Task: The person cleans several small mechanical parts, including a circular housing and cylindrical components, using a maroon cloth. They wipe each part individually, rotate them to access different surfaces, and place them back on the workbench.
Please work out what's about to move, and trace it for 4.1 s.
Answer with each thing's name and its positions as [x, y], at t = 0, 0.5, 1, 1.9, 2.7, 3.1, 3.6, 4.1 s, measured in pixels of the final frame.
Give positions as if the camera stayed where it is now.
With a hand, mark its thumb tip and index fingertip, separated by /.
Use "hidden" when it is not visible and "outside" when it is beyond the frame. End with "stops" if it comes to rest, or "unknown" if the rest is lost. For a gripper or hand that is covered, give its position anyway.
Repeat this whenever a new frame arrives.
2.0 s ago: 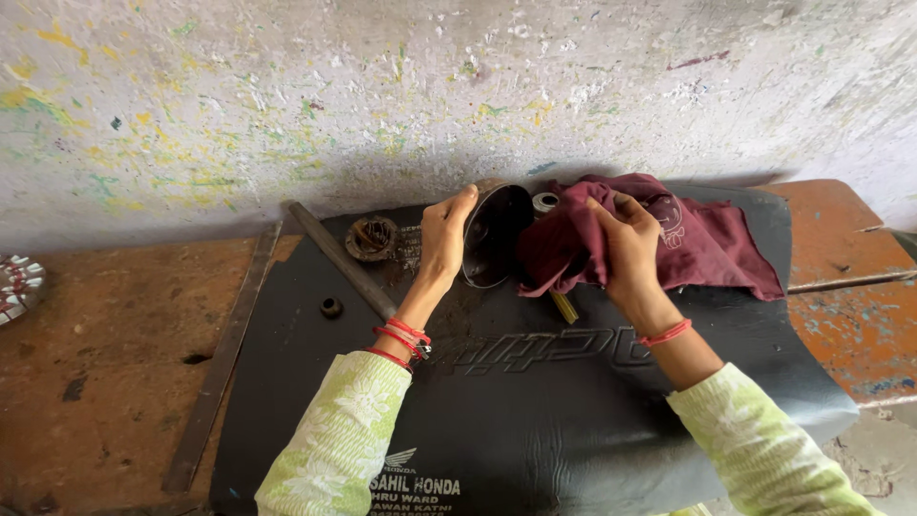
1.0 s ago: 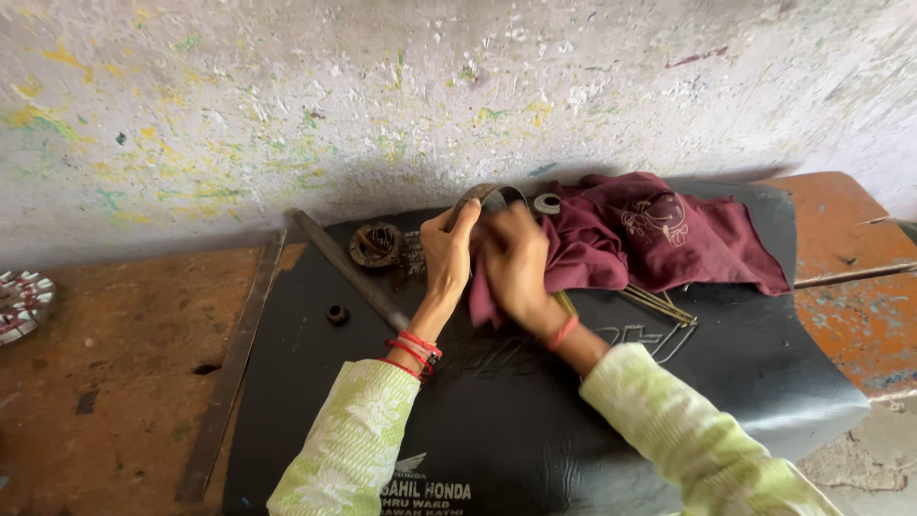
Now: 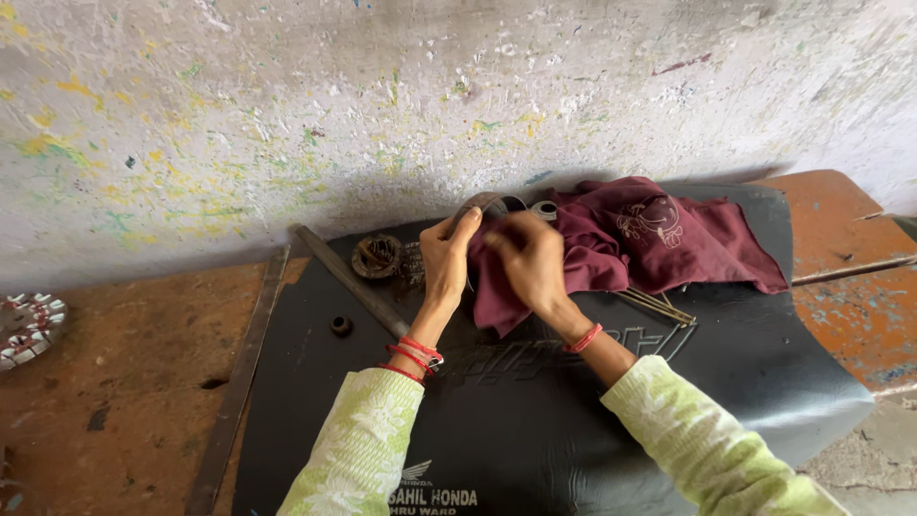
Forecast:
maroon cloth: [633, 244] [640, 243] [654, 248] [632, 244] [674, 245] [631, 240] [647, 243] [640, 244]
left hand: [472, 208]/[482, 218] [474, 210]/[483, 214] [476, 212]/[485, 216] [469, 206]/[480, 212] [478, 207]/[486, 222] [479, 208]/[484, 218] [495, 217]/[497, 222] [494, 221]/[498, 222]
right hand: [486, 241]/[492, 229] [499, 269]/[490, 257] [577, 199]/[571, 199] [572, 295]/[579, 289] [596, 183]/[594, 186] [500, 271]/[495, 243] [502, 241]/[499, 239] [499, 256]/[497, 243]

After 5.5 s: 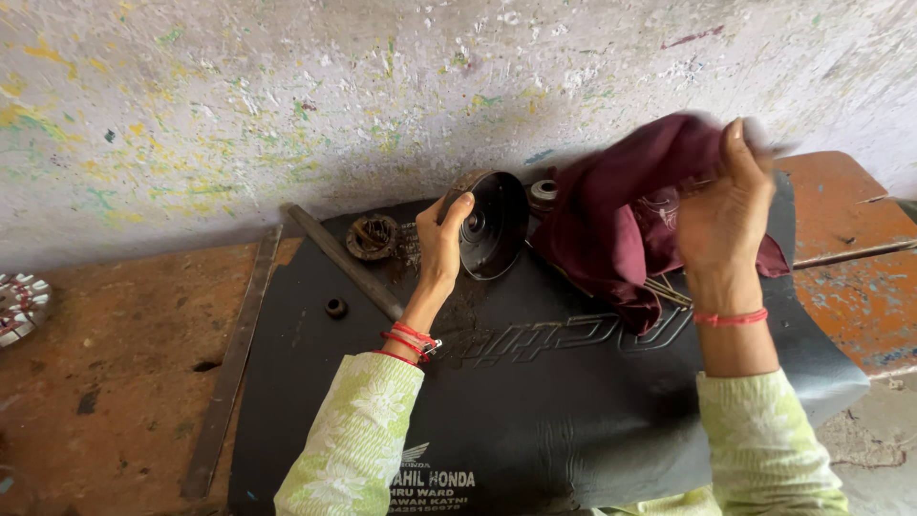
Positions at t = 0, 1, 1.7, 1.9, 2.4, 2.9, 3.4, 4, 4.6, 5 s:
black circular metal housing: [487, 225] [481, 221] [474, 216] [476, 226] [465, 218] [471, 218] [474, 216] [477, 223] [465, 217] [477, 208]
maroon cloth: [638, 212] [632, 226] [632, 232] [647, 226] [633, 228] [645, 223] [649, 222] [645, 227] [627, 223] [647, 226]
left hand: [466, 197]/[471, 217] [483, 197]/[460, 179] [481, 198]/[469, 183] [482, 197]/[477, 187] [452, 182]/[461, 190] [466, 182]/[470, 196] [471, 180]/[471, 188] [479, 181]/[476, 197] [452, 182]/[459, 188] [463, 205]/[458, 182]
right hand: [698, 150]/[692, 148] [491, 226]/[492, 214] [478, 264]/[475, 250] [503, 256]/[489, 244] [493, 205]/[499, 191] [487, 233]/[471, 218] [493, 234]/[472, 215] [497, 236]/[482, 221] [529, 189]/[511, 193] [585, 157]/[564, 158]

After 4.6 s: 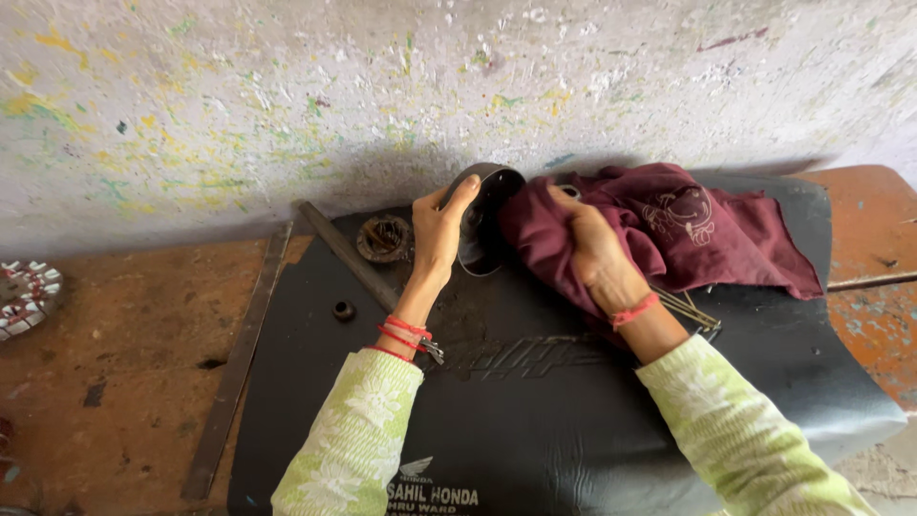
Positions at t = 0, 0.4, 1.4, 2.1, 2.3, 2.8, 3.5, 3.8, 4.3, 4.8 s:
black circular metal housing: [483, 218] [496, 209] [511, 212] [514, 212] [510, 220] [509, 220] [495, 216] [504, 213] [515, 215] [532, 222]
maroon cloth: [652, 232] [673, 236] [666, 239] [669, 233] [678, 234] [678, 236] [665, 233] [663, 240] [668, 234] [686, 237]
left hand: [472, 181]/[478, 187] [482, 205]/[478, 181] [506, 197]/[505, 189] [510, 196]/[511, 200] [506, 192]/[505, 203] [509, 197]/[506, 211] [476, 181]/[472, 220] [490, 185]/[488, 219] [501, 190]/[502, 175] [492, 200]/[501, 206]
right hand: [550, 191]/[532, 195] [612, 161]/[590, 161] [502, 231]/[512, 221] [513, 232]/[510, 220] [525, 249]/[514, 240] [526, 246]/[513, 236] [566, 192]/[564, 189] [506, 254]/[507, 220] [518, 224]/[512, 201] [565, 209]/[554, 199]

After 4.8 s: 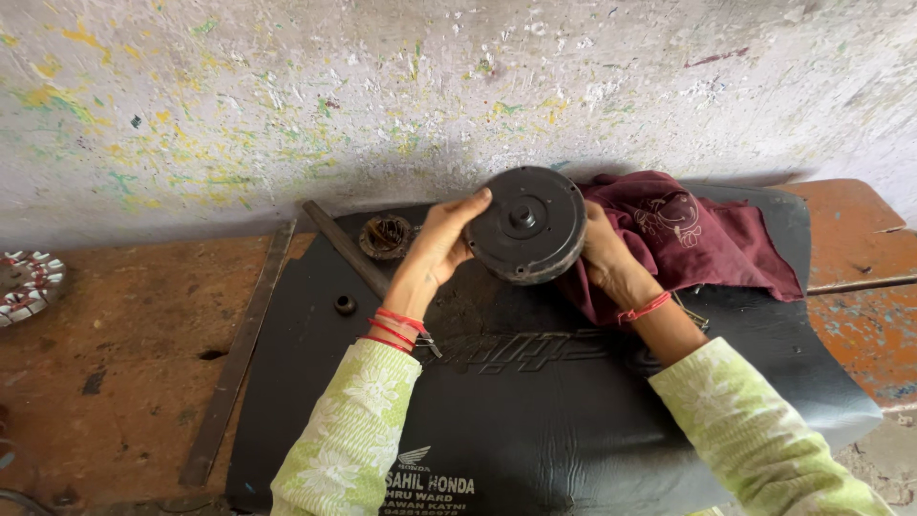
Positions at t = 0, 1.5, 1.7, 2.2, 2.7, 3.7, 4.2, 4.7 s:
black circular metal housing: [526, 224] [508, 241] [500, 239] [496, 239] [504, 233] stops
maroon cloth: [673, 239] [662, 239] [662, 242] [651, 238] [663, 236] stops
left hand: [487, 201]/[496, 208] [506, 206]/[497, 200] [483, 196]/[480, 198] [480, 192]/[477, 197] [481, 192]/[482, 196] [475, 192]/[474, 197] [480, 193]/[479, 197] [485, 194]/[481, 197]
right hand: [558, 212]/[547, 202] [545, 221]/[547, 225] [547, 207]/[547, 204] [498, 232]/[504, 219] [544, 264]/[540, 251] [552, 264]/[530, 232] [542, 266]/[524, 226] [552, 266]/[543, 241]

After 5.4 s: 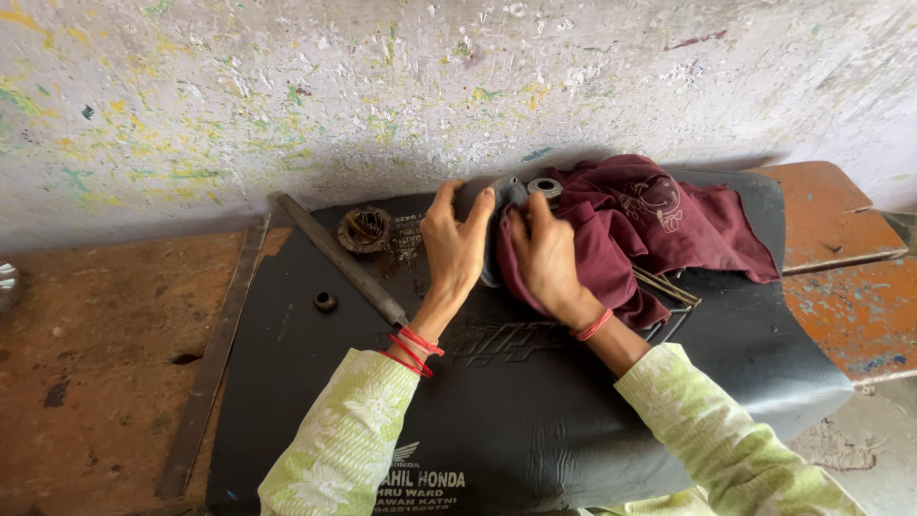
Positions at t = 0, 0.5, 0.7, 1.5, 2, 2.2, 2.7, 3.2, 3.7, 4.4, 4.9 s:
black circular metal housing: [491, 226] [508, 219] [534, 249] [500, 239] [500, 220] [497, 224] [491, 219] [511, 232] [528, 235] [487, 209] [506, 247]
maroon cloth: [638, 229] [656, 223] [644, 234] [641, 238] [638, 234] [642, 231] [681, 221] [648, 228] [650, 234] [675, 244] [687, 259]
left hand: [485, 194]/[476, 192] [517, 217]/[508, 194] [532, 276]/[536, 235] [489, 269]/[494, 201] [484, 215]/[493, 197] [476, 206]/[491, 200] [433, 181]/[482, 177] [477, 202]/[500, 201] [520, 237]/[532, 188] [433, 176]/[478, 174] [455, 204]/[447, 169]
right hand: [515, 213]/[525, 215] [754, 147]/[745, 141] [702, 196]/[695, 199] [515, 292]/[532, 285] [497, 301]/[490, 281] [546, 290]/[522, 275] [858, 135]/[843, 136] [523, 262]/[525, 246] [529, 251]/[517, 247] [733, 172]/[755, 167] [603, 203]/[607, 186]

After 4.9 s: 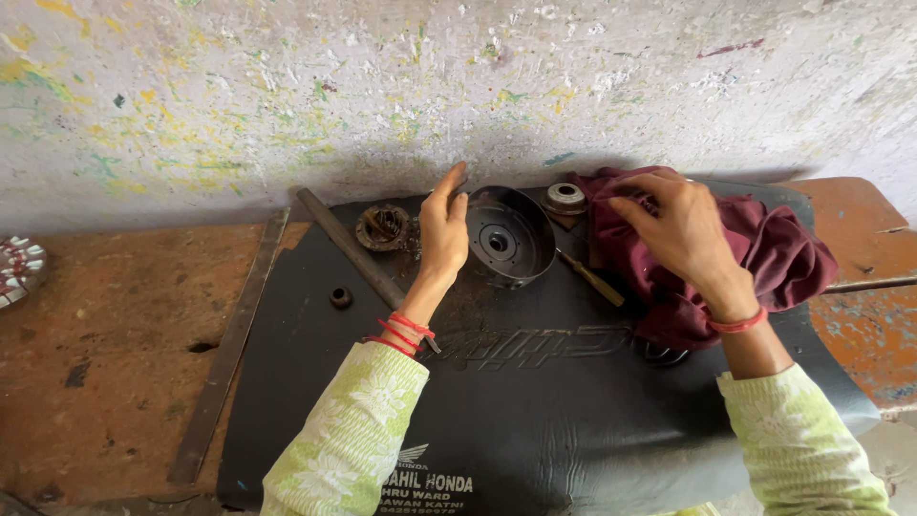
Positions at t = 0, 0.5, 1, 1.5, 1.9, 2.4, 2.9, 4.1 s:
maroon cloth: [702, 261] [689, 247] [687, 235] [691, 237] [699, 278] [705, 279] [660, 271] [679, 281]
left hand: [468, 199]/[462, 164] [443, 162]/[530, 151] [680, 226]/[726, 234] [708, 309]/[710, 263] [547, 183]/[651, 177] [543, 174]/[642, 166] [586, 212]/[647, 193] [617, 253]/[644, 191]
right hand: [619, 202]/[622, 184] [719, 238]/[732, 220] [717, 222]/[712, 232] [737, 194]/[715, 228] [772, 183]/[767, 178] [775, 227]/[789, 219] [657, 200]/[652, 195] [707, 199]/[678, 193]

